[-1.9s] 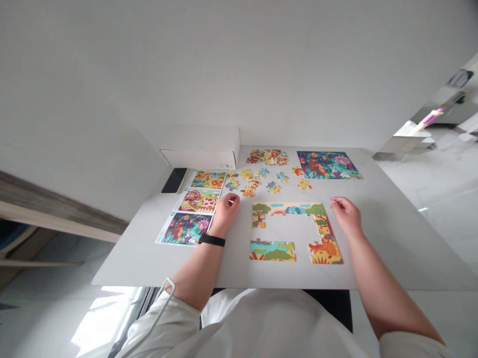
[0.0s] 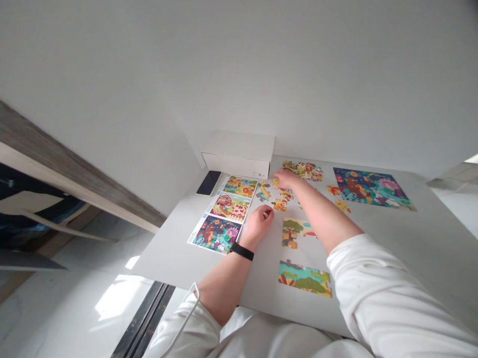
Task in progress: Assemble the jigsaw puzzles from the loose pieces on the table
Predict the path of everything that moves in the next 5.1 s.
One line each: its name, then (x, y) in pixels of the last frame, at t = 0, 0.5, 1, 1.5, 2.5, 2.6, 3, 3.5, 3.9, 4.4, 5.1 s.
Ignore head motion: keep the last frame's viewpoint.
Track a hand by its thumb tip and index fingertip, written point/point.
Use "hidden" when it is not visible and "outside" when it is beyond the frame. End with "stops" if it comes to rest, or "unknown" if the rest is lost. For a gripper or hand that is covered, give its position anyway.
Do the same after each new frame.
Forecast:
yellow jigsaw piece: (277, 183) (295, 183) (356, 232) (350, 257) (337, 283) (335, 282) (338, 283) (340, 287) stops
left hand: (270, 213)/(273, 215) (270, 213)/(272, 213) (277, 213)/(276, 212) (341, 256)/(328, 245) (314, 286)/(322, 280) (315, 287)/(323, 281) (320, 289)/(329, 283) (320, 289)/(329, 285) (320, 289)/(329, 285) (309, 268)/(316, 261) (272, 208)/(273, 202)
right hand: (276, 188)/(272, 181) (298, 181)/(299, 180) (357, 238)/(355, 227) (353, 260)/(349, 249) (337, 273)/(335, 266) (337, 272)/(335, 266) (338, 275)/(335, 268) (349, 279)/(353, 277) (347, 282)/(353, 278) (349, 282)/(353, 279) (372, 218)/(371, 220)

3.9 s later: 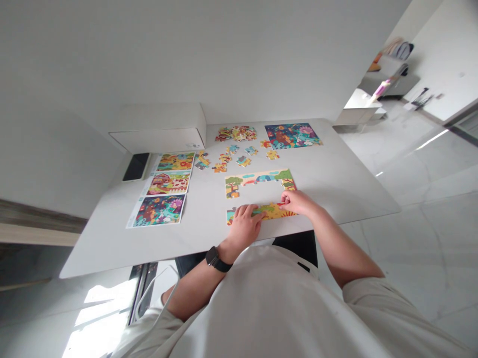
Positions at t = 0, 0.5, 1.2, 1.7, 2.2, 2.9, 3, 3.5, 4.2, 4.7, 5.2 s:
blue and yellow jigsaw piece: (202, 163) (202, 163) (202, 163) (202, 163) (202, 163) (202, 163) (202, 163) (202, 163) (204, 169) (226, 184) (231, 189)
left hand: (259, 220)/(266, 214) (248, 209)/(254, 202) (209, 172)/(209, 168) (211, 176)/(212, 175) (210, 179)/(212, 179) (207, 173)/(210, 180) (206, 172)/(209, 179) (200, 168)/(198, 161) (204, 169)/(200, 168) (226, 183)/(222, 183) (230, 191)/(226, 187)
right hand: (280, 209)/(283, 204) (281, 208)/(283, 204) (286, 156)/(289, 159) (286, 161)/(289, 162) (286, 163)/(288, 164) (285, 162)/(288, 164) (286, 163)/(288, 164) (286, 162)/(287, 163) (284, 162)/(286, 164) (272, 160)/(271, 158) (238, 192)/(236, 185)

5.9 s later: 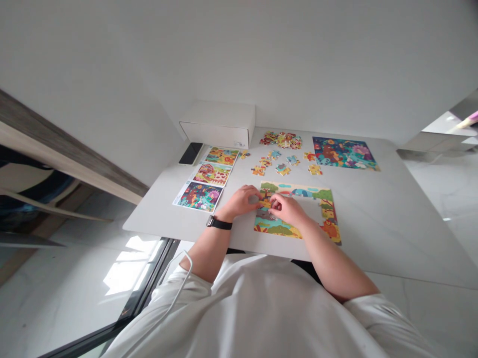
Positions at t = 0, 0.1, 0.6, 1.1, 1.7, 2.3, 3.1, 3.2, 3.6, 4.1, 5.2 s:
left hand: (261, 204)/(262, 200) (261, 204)/(263, 199) (261, 205)/(265, 200) (261, 207)/(265, 203) (261, 206)/(266, 203) (263, 215)/(265, 204) (265, 191)/(265, 191) (264, 183)/(262, 184) (253, 180)/(248, 182) (252, 180)/(249, 182) (249, 176)/(249, 170)
right hand: (270, 211)/(270, 205) (270, 211)/(270, 205) (270, 211)/(269, 205) (271, 212)/(269, 209) (271, 212)/(270, 210) (276, 211)/(272, 207) (342, 183)/(339, 180) (340, 185)/(338, 182) stops

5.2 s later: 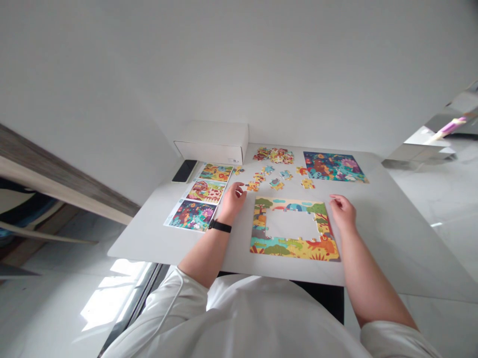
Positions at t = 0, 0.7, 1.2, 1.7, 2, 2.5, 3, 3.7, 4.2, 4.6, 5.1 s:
left hand: (244, 193)/(244, 186) (243, 193)/(244, 186) (242, 191)/(244, 185) (244, 186)/(243, 199) (244, 187)/(243, 199) (242, 187)/(244, 195) (243, 190)/(239, 179) (241, 182)/(239, 171) (234, 180)/(235, 169) (241, 182)/(244, 172) (248, 187)/(249, 180)

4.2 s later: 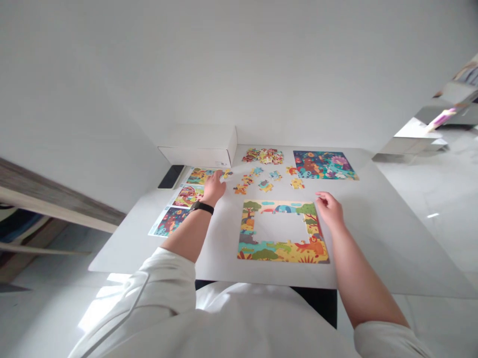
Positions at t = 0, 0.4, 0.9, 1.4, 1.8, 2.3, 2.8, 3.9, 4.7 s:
yellow and dark green jigsaw piece: (227, 175) (235, 176) stops
left hand: (223, 184)/(223, 173) (230, 185)/(233, 175) (237, 191)/(238, 183) (238, 193)/(238, 187) (233, 190)/(236, 186) (231, 186)/(232, 182) (236, 186)/(237, 183) (244, 192)/(247, 185) (248, 240)/(254, 210)
right hand: (317, 199)/(316, 195) (316, 200)/(314, 197) (315, 200)/(313, 197) (315, 200)/(313, 198) (315, 201)/(312, 198) (315, 201)/(312, 198) (315, 200)/(311, 198) (314, 200)/(311, 198) (314, 237)/(305, 215)

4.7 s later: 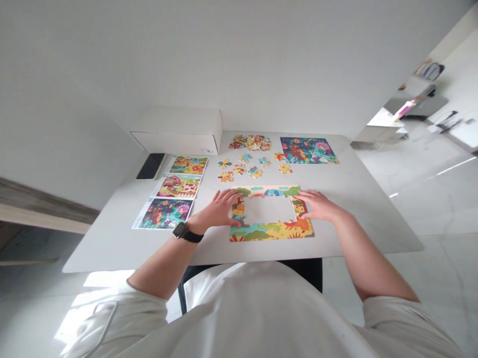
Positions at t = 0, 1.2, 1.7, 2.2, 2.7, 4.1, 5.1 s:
yellow jigsaw piece: (275, 231) (261, 228) stops
blue and yellow jigsaw piece: (238, 211) (225, 209) (225, 209) (225, 209) (225, 209) (225, 209) hidden
orange and yellow jigsaw piece: (226, 177) (226, 177) (224, 172) (239, 194) (239, 200) stops
partly assembled jungle puzzle: (269, 211) (257, 209) stops
left hand: (240, 225)/(244, 196) (223, 180)/(222, 174) (220, 173)/(219, 172) (236, 190)/(232, 189) (237, 193)/(235, 192) (230, 198)/(231, 193) (235, 204)/(236, 198)
right hand: (302, 217)/(293, 198) (301, 179)/(299, 177) (300, 178)/(299, 176) (251, 199)/(246, 182) (245, 204)/(240, 196) (244, 206)/(239, 202) (244, 206)/(238, 203)

